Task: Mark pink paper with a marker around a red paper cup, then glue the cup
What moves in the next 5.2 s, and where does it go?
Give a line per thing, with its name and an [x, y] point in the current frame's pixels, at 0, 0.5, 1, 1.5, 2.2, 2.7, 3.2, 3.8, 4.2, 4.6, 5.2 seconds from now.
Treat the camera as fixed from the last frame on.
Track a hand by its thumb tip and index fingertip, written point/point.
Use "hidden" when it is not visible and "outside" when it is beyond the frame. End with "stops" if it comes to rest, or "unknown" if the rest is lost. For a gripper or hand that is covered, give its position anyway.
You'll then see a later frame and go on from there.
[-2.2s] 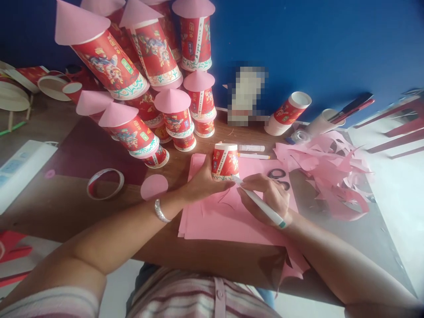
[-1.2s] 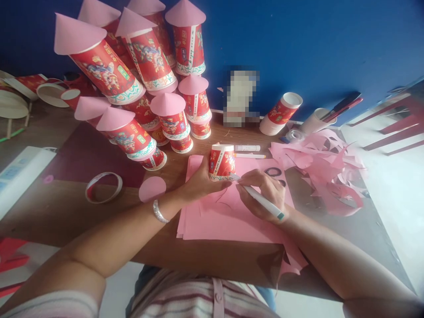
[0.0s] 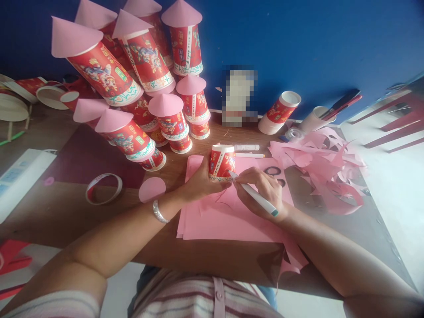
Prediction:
white marker with green end: [257, 197] [258, 196] [256, 197] [259, 204] [252, 203] [253, 203] [253, 204] [256, 202] [255, 201] [256, 200] [261, 206]
right hand: [238, 177]/[236, 183] [240, 179]/[237, 184] [239, 178]/[236, 184] [239, 183]/[238, 189] [235, 185]/[233, 190] [237, 184]/[235, 190] [236, 185]/[233, 191] [239, 181]/[236, 188] [238, 183]/[234, 187] [241, 180]/[237, 186] [239, 187]/[237, 193]

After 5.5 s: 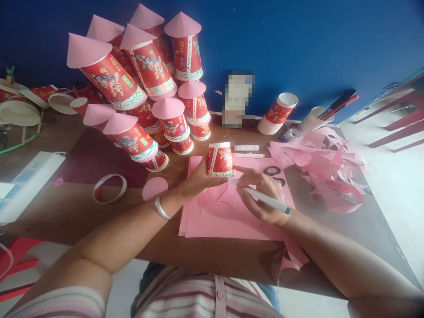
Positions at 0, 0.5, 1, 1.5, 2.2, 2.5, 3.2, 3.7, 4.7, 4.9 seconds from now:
white marker with green end: [264, 198] [258, 200] [255, 197] [260, 203] [263, 197] [260, 198] [256, 198] [257, 196] stops
right hand: [239, 187]/[239, 191] [237, 182]/[235, 189] [237, 179]/[236, 187] [237, 189]/[235, 194] [240, 183]/[240, 188] [239, 182]/[239, 188] [238, 181]/[234, 186] [238, 179]/[237, 185] [236, 186]/[236, 188] [236, 182]/[235, 187]

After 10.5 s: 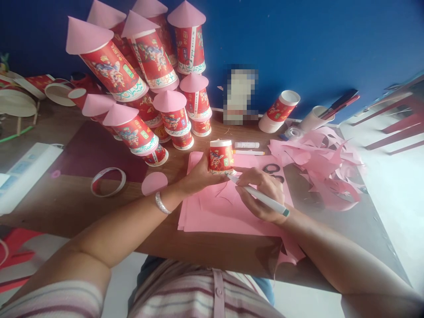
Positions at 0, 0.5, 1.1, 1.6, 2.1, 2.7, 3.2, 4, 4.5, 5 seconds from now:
white marker with green end: [263, 198] [259, 192] [258, 191] [260, 193] [261, 188] [261, 187] [263, 191] [260, 188] [261, 187] [267, 180]
right hand: [239, 184]/[238, 188] [238, 177]/[237, 183] [239, 176]/[237, 183] [239, 178]/[238, 183] [240, 173]/[240, 179] [240, 173]/[240, 179] [241, 176]/[239, 182] [240, 174]/[239, 180] [241, 174]/[240, 180] [243, 175]/[245, 178]

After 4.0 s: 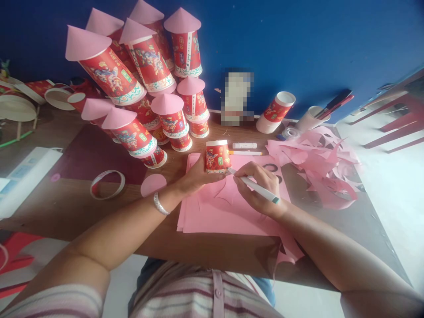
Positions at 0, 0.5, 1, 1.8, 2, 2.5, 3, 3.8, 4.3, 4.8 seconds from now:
white marker with green end: [257, 188] [258, 187] [264, 180] [257, 191] [254, 198] [250, 198] [248, 197] [250, 198] [253, 194] [251, 193]
left hand: [228, 175]/[223, 155] [228, 175]/[224, 158] [228, 174]/[228, 161] [217, 155]/[221, 153] [220, 159]/[220, 155] stops
right hand: [237, 174]/[236, 180] [238, 174]/[238, 180] [240, 175]/[242, 178] [233, 187]/[233, 191] [231, 189]/[231, 193] [232, 183]/[229, 189] [231, 182]/[229, 188] [232, 183]/[229, 189] [234, 178]/[231, 184] [233, 179]/[229, 185]

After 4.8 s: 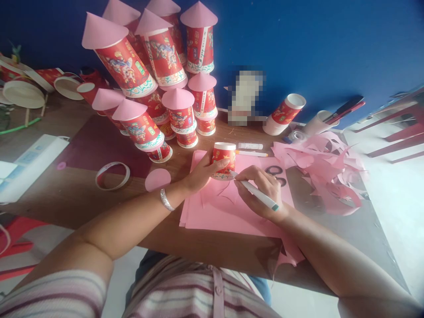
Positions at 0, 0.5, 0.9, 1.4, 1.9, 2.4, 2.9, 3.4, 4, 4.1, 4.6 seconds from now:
white marker with green end: [257, 193] [257, 192] [259, 196] [260, 196] [258, 194] [258, 195] [260, 198] [256, 201] [261, 207] [259, 195] [258, 186]
left hand: [230, 158]/[228, 156] [230, 158]/[227, 157] [229, 158]/[227, 157] [225, 157]/[228, 155] [226, 156]/[227, 158] [226, 157]/[226, 157] [227, 157]/[227, 157] [224, 155]/[224, 157] [227, 157]/[222, 163] [227, 157]/[224, 161] [222, 155]/[224, 155]
right hand: [239, 178]/[235, 183] [240, 176]/[237, 182] [240, 180]/[238, 186] [241, 180]/[239, 187] [240, 179]/[237, 184] [241, 179]/[238, 186] [240, 182]/[237, 188] [237, 188]/[234, 194] [239, 189]/[232, 191] [242, 183]/[233, 183] [242, 174]/[236, 163]

